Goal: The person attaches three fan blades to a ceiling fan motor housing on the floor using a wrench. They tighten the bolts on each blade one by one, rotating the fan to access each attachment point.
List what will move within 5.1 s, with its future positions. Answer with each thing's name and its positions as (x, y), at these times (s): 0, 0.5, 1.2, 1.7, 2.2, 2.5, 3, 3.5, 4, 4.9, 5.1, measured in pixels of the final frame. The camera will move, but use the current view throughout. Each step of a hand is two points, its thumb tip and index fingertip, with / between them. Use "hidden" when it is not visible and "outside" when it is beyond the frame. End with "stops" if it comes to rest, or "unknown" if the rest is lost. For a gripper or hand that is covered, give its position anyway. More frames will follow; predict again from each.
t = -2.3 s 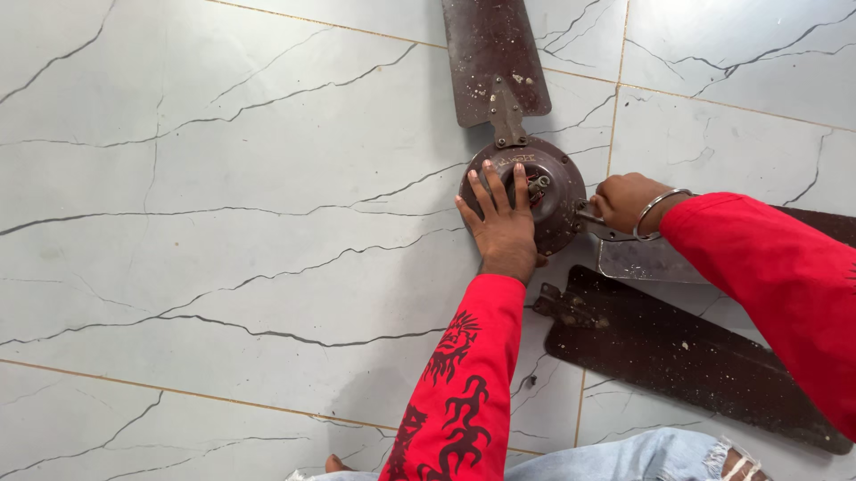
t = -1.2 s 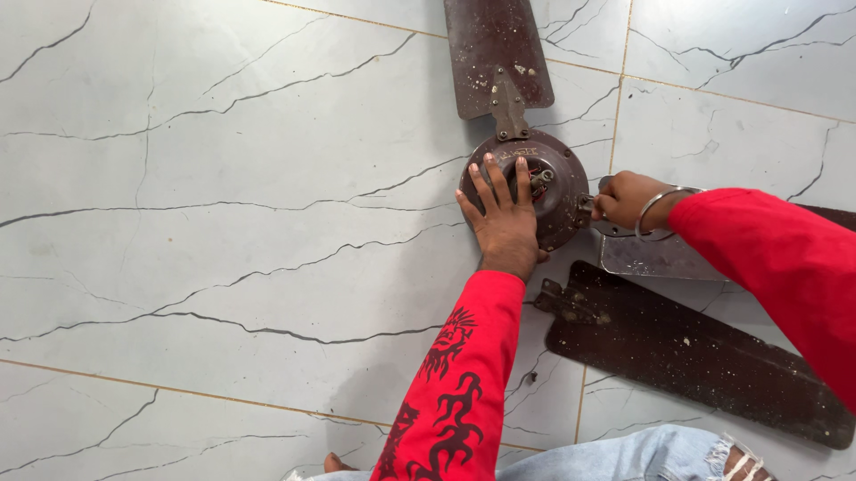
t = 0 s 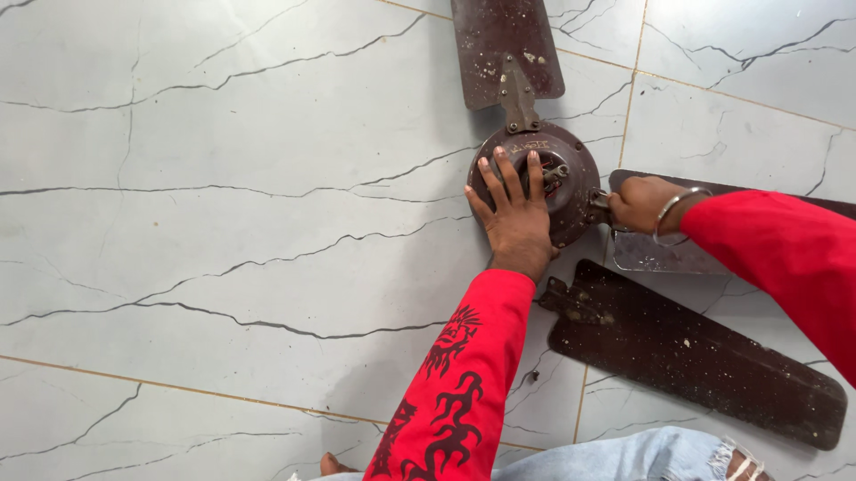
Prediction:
right hand: (609, 195)/(629, 222) (626, 214)/(632, 221) (616, 197)/(632, 202) (620, 195)/(621, 196) (607, 189)/(619, 210) (607, 193)/(607, 215) (604, 193)/(611, 217) (624, 211)/(628, 206) (624, 196)/(637, 185) (612, 193)/(621, 205) (613, 193)/(622, 203)

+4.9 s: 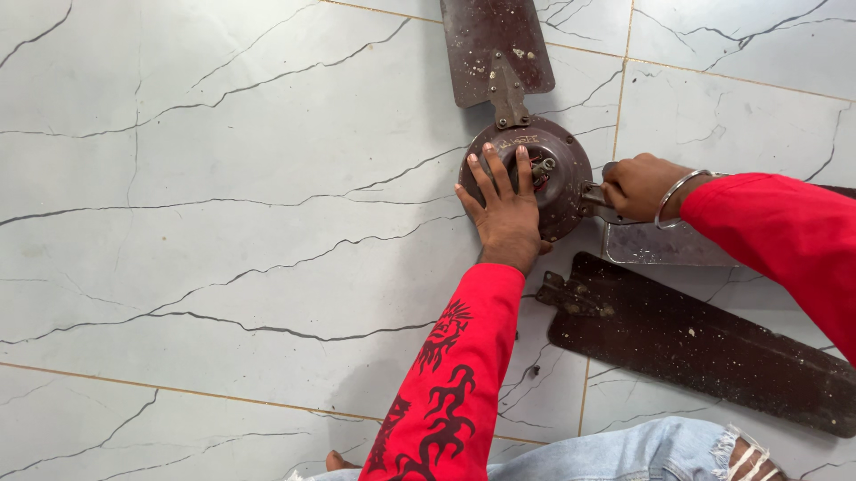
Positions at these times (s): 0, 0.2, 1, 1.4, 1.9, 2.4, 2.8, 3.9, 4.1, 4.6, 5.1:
brown ceiling fan motor with two attached blades: (527, 180) (528, 181) (526, 178) (526, 178) (527, 178) (530, 181) (507, 192) (499, 189) (498, 189) (497, 190) (507, 186)
small metal wrench tool: (598, 199) (599, 199) (596, 195) (594, 196) (595, 198) (616, 232) (623, 256) (636, 246) (634, 244) (636, 243) (647, 239)
left hand: (549, 249)/(519, 149) (550, 248)/(520, 148) (553, 244)/(520, 147) (551, 244)/(522, 144) (550, 244)/(520, 144) (550, 251)/(519, 151) (527, 260)/(492, 162) (517, 258)/(486, 160) (515, 258)/(487, 158) (514, 259)/(485, 159) (532, 257)/(488, 160)
right hand: (606, 189)/(618, 200) (608, 188)/(619, 198) (618, 205)/(619, 193) (617, 192)/(630, 183) (614, 184)/(635, 179) (621, 240)/(604, 237) (617, 251)/(619, 234) (634, 237)/(623, 224) (632, 235)/(620, 222) (634, 234)/(623, 220) (645, 230)/(638, 218)

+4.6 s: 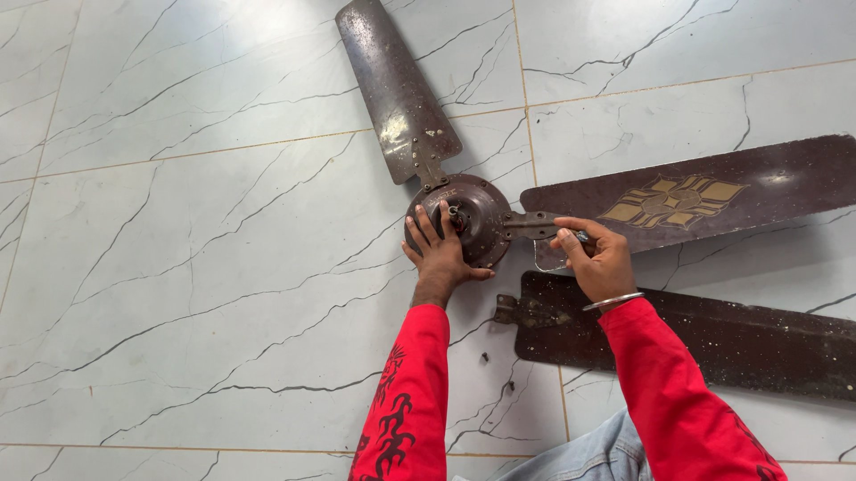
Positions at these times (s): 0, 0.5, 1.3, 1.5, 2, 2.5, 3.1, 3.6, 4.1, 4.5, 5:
brown ceiling fan motor with two attached blades: (459, 223) (461, 218) (459, 236) stops
small metal wrench tool: (572, 238) (585, 231) (589, 219) (564, 238) (529, 235) (531, 238) (533, 239) (537, 241) (539, 238) (547, 241) (548, 237)
left hand: (494, 278)/(440, 201) (502, 272)/(441, 202) (464, 222)/(448, 201) (465, 224)/(446, 203) (466, 225)/(446, 205) (468, 223)/(447, 203) stops
right hand: (563, 231)/(556, 220) (576, 224)/(572, 214) (583, 217)/(579, 210) (558, 235)/(554, 229) (530, 226)/(532, 223) (545, 231)/(535, 223) (545, 227)/(544, 215) (546, 229)/(550, 220) (557, 235)/(560, 228) (545, 224)/(561, 231) (550, 232)/(563, 249)

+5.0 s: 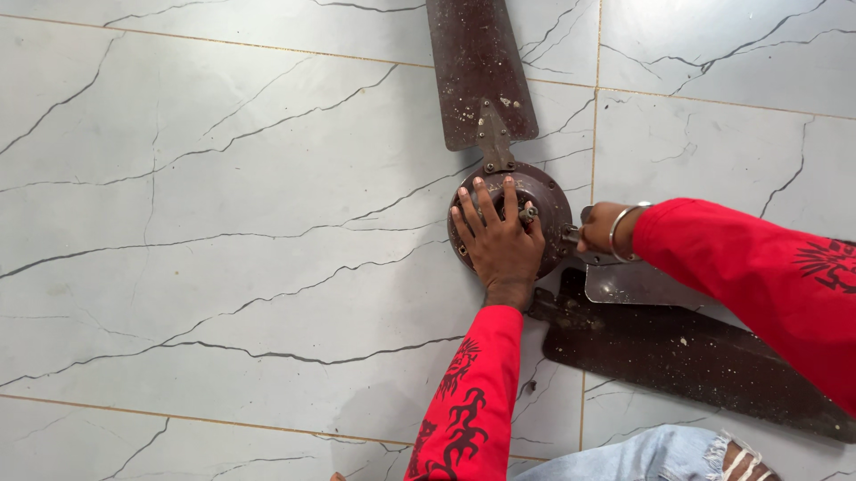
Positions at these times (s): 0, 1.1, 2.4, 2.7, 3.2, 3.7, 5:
small metal wrench tool: (574, 238) (581, 232) (583, 229) (585, 221) (587, 220) (587, 219) (588, 227)
right hand: (578, 233)/(586, 252) (604, 229)/(611, 221) (597, 231)/(606, 233) (607, 224)/(618, 214) (608, 207)/(623, 205) (586, 213)/(603, 231) (609, 217)/(594, 202)

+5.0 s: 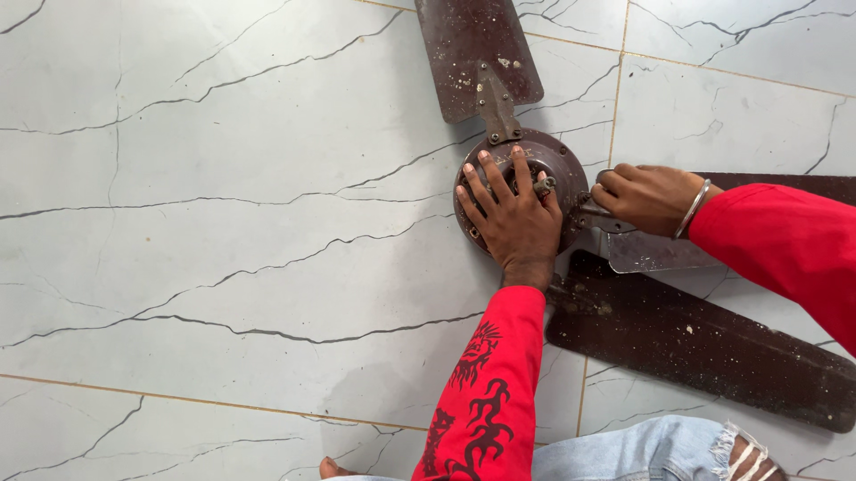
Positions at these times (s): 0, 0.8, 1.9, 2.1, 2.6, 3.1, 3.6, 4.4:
right hand: (616, 200)/(601, 185) (610, 200)/(615, 188) (597, 207)/(610, 200) (604, 203)/(611, 191) (620, 198)/(613, 186) (619, 206)/(607, 188) (599, 202)/(616, 190) (589, 197)/(605, 207)

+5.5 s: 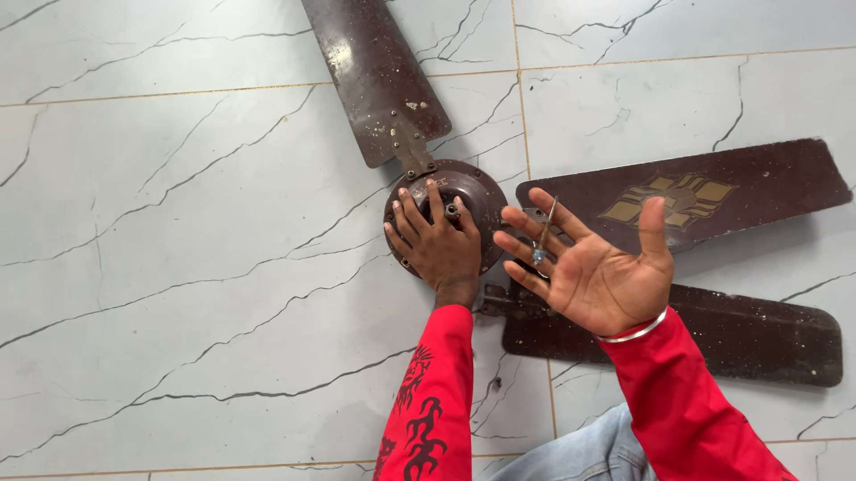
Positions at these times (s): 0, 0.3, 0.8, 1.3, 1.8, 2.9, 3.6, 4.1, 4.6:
brown ceiling fan motor with two attached blades: (447, 218) (447, 218) (447, 218) (448, 217) (446, 216) (449, 222) (447, 221) (447, 218) (467, 211)
small metal wrench tool: (544, 232) (546, 231) (532, 218) (549, 211) (537, 206) (522, 223) (504, 224) (529, 235) (584, 264)
left hand: (456, 203)/(428, 181) (457, 202)/(429, 180) (458, 202)/(430, 179) (458, 202)/(431, 178) (455, 201)/(428, 177) (458, 205)/(432, 183) (460, 208)/(434, 182) (456, 201)/(426, 180) (484, 234)/(437, 209)
right hand: (661, 196)/(530, 194) (659, 202)/(539, 197) (535, 219)/(533, 215) (549, 205)/(547, 203) (551, 193)/(543, 179) (514, 218)/(515, 209) (501, 222)/(516, 213) (513, 240)/(523, 221) (562, 263)/(562, 248)

